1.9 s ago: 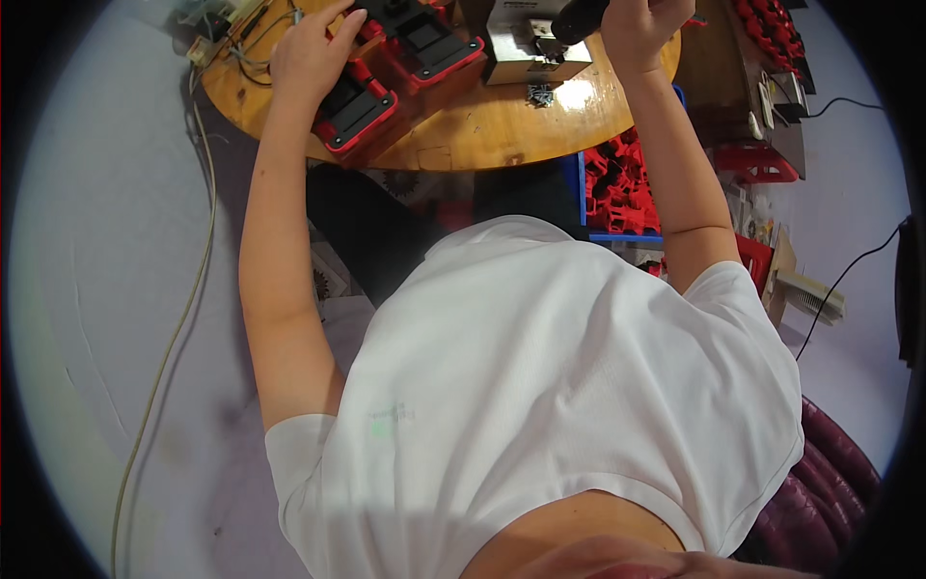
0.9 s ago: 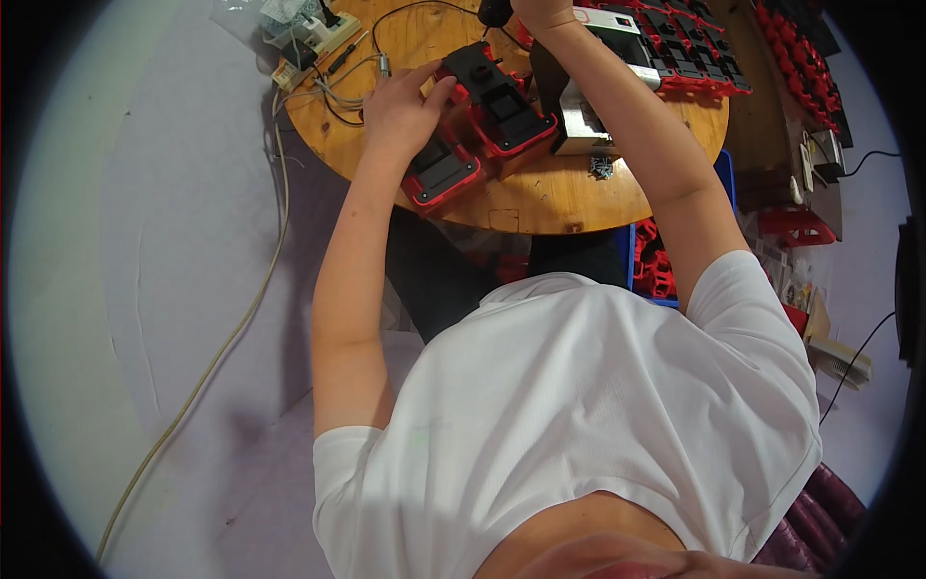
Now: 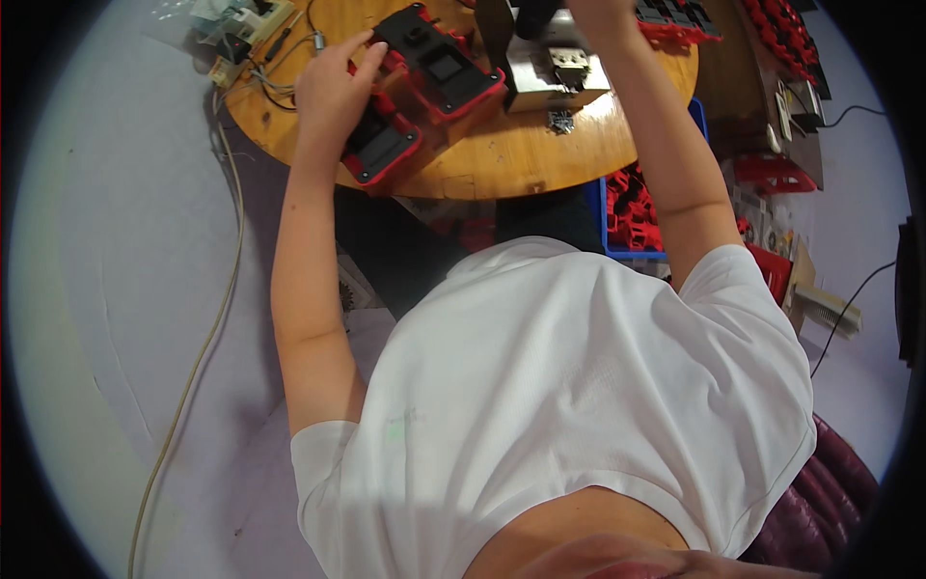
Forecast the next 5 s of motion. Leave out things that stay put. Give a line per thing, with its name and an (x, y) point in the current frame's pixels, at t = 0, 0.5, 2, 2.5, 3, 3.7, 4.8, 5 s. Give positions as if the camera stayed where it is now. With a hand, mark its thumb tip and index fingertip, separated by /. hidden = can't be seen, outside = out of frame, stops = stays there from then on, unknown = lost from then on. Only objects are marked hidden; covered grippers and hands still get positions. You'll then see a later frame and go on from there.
black electric screwdriver: (537, 14) (586, 53) (589, 50) (506, 34) (315, 40) (443, 27) (269, 56) (260, 64)
left hand: (383, 48)/(368, 35) (380, 48)/(357, 36) (379, 53)/(345, 45) (380, 69)/(330, 57) (377, 78)/(316, 67) (382, 73)/(330, 56) (365, 97)/(308, 83) (374, 94)/(314, 84)

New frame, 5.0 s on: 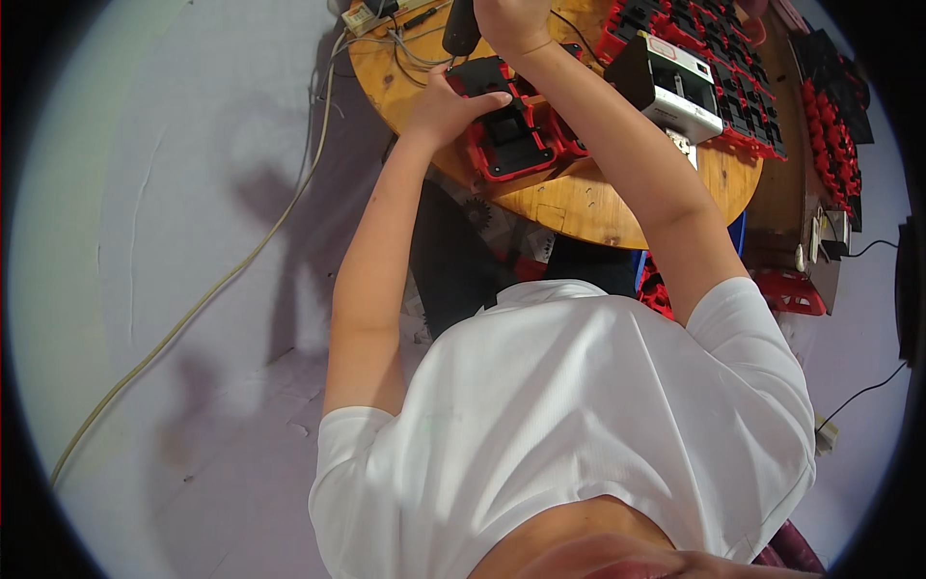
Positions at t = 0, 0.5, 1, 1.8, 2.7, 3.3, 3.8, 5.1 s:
black electric screwdriver: (464, 23) (445, 30) (671, 83) (593, 129) (564, 169) (575, 64) (554, 73) (755, 175)
red and black plastic chassis: (570, 127) (570, 127) (581, 105) (572, 167) (856, 311) (781, 149) (806, 171) hidden
red and black plastic chassis: (501, 123) (501, 123) (501, 123) (484, 173) (794, 156) hidden hidden hidden
left hand: (508, 104)/(445, 70) (507, 105)/(452, 69) (575, 83)/(528, 45) (553, 122)/(510, 123) (829, 166)/(803, 153) (761, 159)/(762, 130) (775, 173)/(788, 159) (553, 164)/(591, 93)
right hand: outside outside outside (573, 117)/(584, 99) (563, 93)/(554, 72) (585, 157)/(565, 113) (564, 165)/(552, 115) (815, 125)/(787, 113)

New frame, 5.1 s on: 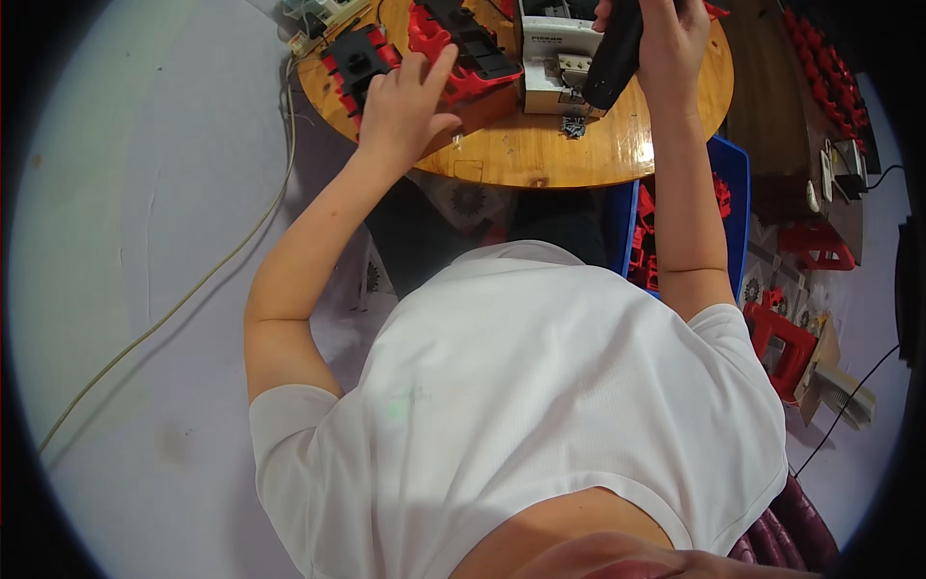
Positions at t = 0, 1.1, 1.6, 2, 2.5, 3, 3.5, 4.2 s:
black electric screwdriver: (619, 51) (654, 40) (625, 35) (597, 58) (407, 53) (383, 55) stops
red and black plastic chassis: (463, 46) (479, 57) (480, 89) stops
red and black plastic chassis: (363, 69) (368, 89) stops
left hand: (456, 121)/(455, 46) (466, 29)/outside (469, 54)/(460, 21) (497, 51)/(483, 29) (488, 51)/(487, 20) (466, 40)/(465, 12) (458, 37)/(456, 11) (456, 36)/(454, 10)
right hand: outside (664, 1)/(652, 1) (602, 13)/outside (569, 40)/(584, 12) (356, 45)/(376, 49) (330, 34)/(367, 62) (343, 6)/(360, 44) (335, 9)/(343, 41)

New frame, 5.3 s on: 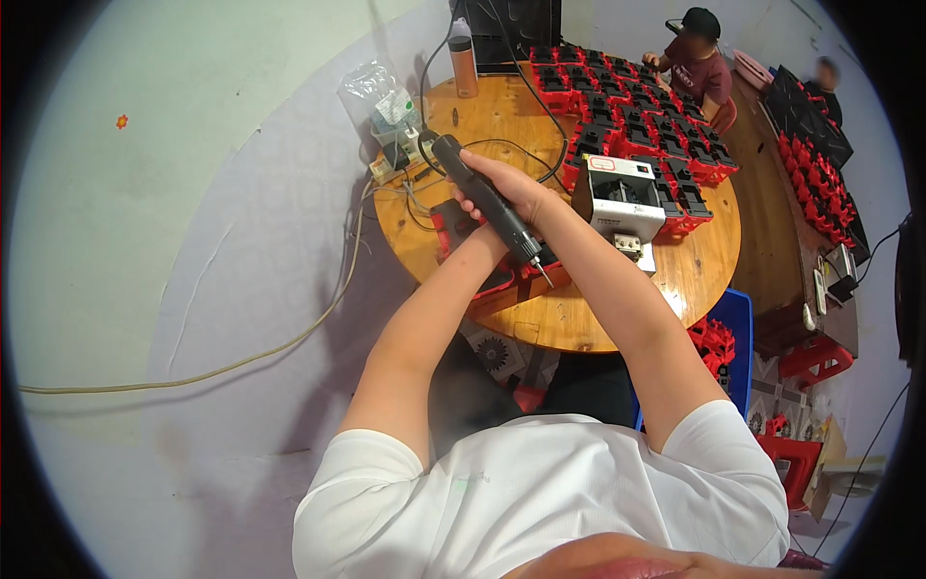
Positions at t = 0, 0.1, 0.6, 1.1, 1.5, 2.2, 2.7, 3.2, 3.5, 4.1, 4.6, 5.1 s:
black electric screwdriver: (485, 198) (485, 199) (485, 197) (485, 199) (483, 198) (484, 198) (485, 199) (490, 199) (565, 196) (654, 251) (689, 243) (697, 234)
left hand: (545, 213)/(544, 190) (544, 212)/(543, 191) (545, 214)/(544, 194) (546, 213)/(542, 193) (543, 209)/(540, 191) (542, 209)/(537, 193) (546, 210)/(541, 195) (553, 211)/(547, 196) (565, 214)/(558, 199) (498, 183)/(476, 191) (504, 192)/(487, 162) (530, 212)/(506, 183)
right hand: (465, 151)/(452, 180) (464, 151)/(452, 180) (465, 149)/(451, 179) (463, 150)/(452, 180) (462, 149)/(451, 178) (462, 149)/(451, 178) (463, 150)/(454, 179) (467, 149)/(459, 180) (579, 145)/(532, 152) (689, 240)/(633, 202) (673, 235)/(685, 200) (680, 223)/(693, 187)

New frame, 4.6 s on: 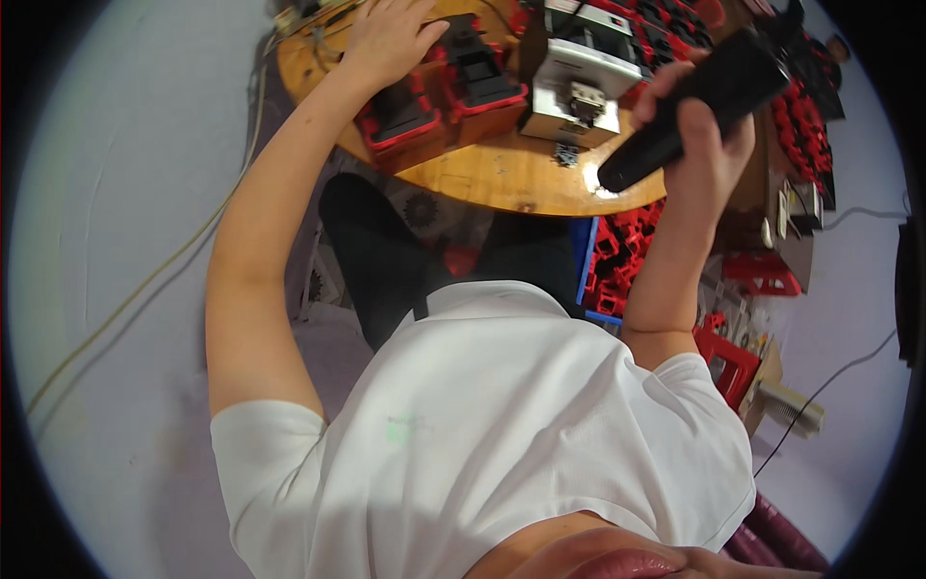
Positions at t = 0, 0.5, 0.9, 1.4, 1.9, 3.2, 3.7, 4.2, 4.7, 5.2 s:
black electric screwdriver: (692, 110) (696, 105) (687, 105) (665, 82) (641, 84) (523, 65) (620, 87) (629, 91) (599, 84) (503, 68)
left hand: (437, 28)/outside (468, 50)/(441, 19) (472, 57)/(447, 29) (451, 39)/(427, 13) (453, 54)/(432, 24) (453, 66)/(430, 30) (451, 59)/(433, 29) (448, 50)/(433, 20) (409, 53)/(393, 34) (416, 55)/(395, 34)
right hand: (674, 94)/(691, 60) (677, 85)/(698, 52) (693, 89)/(691, 56) (668, 46)/(688, 41) (654, 46)/(672, 44) outside (641, 42)/(656, 32) (660, 45)/(669, 40) (672, 9)/(654, 1) outside

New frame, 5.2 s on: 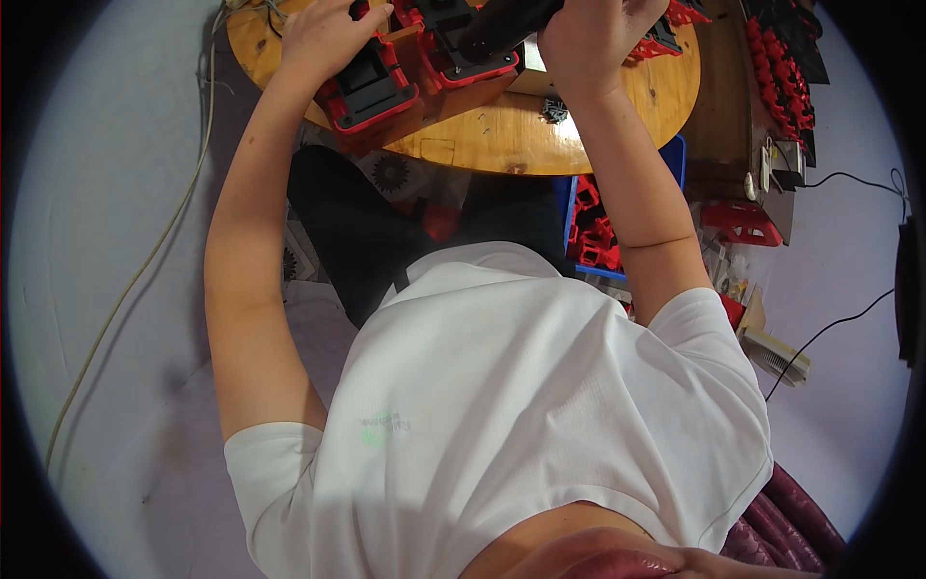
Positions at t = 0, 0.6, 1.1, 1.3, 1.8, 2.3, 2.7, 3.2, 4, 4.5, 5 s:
black electric screwdriver: (509, 20) (505, 22) (478, 30) (502, 30) (622, 55) (482, 48) (422, 53) (429, 52) (596, 53) (647, 53) (621, 56)
left hand: (381, 12)/outside (385, 7)/outside (384, 9)/outside (377, 12)/outside (370, 10)/outside (386, 0)/outside (390, 7)/outside (359, 18)/(336, 5) (375, 7)/outside stops
right hand: outside outside outside outside (682, 11)/(683, 6) outside outside outside outside (731, 31)/(703, 13) (678, 5)/(668, 4)

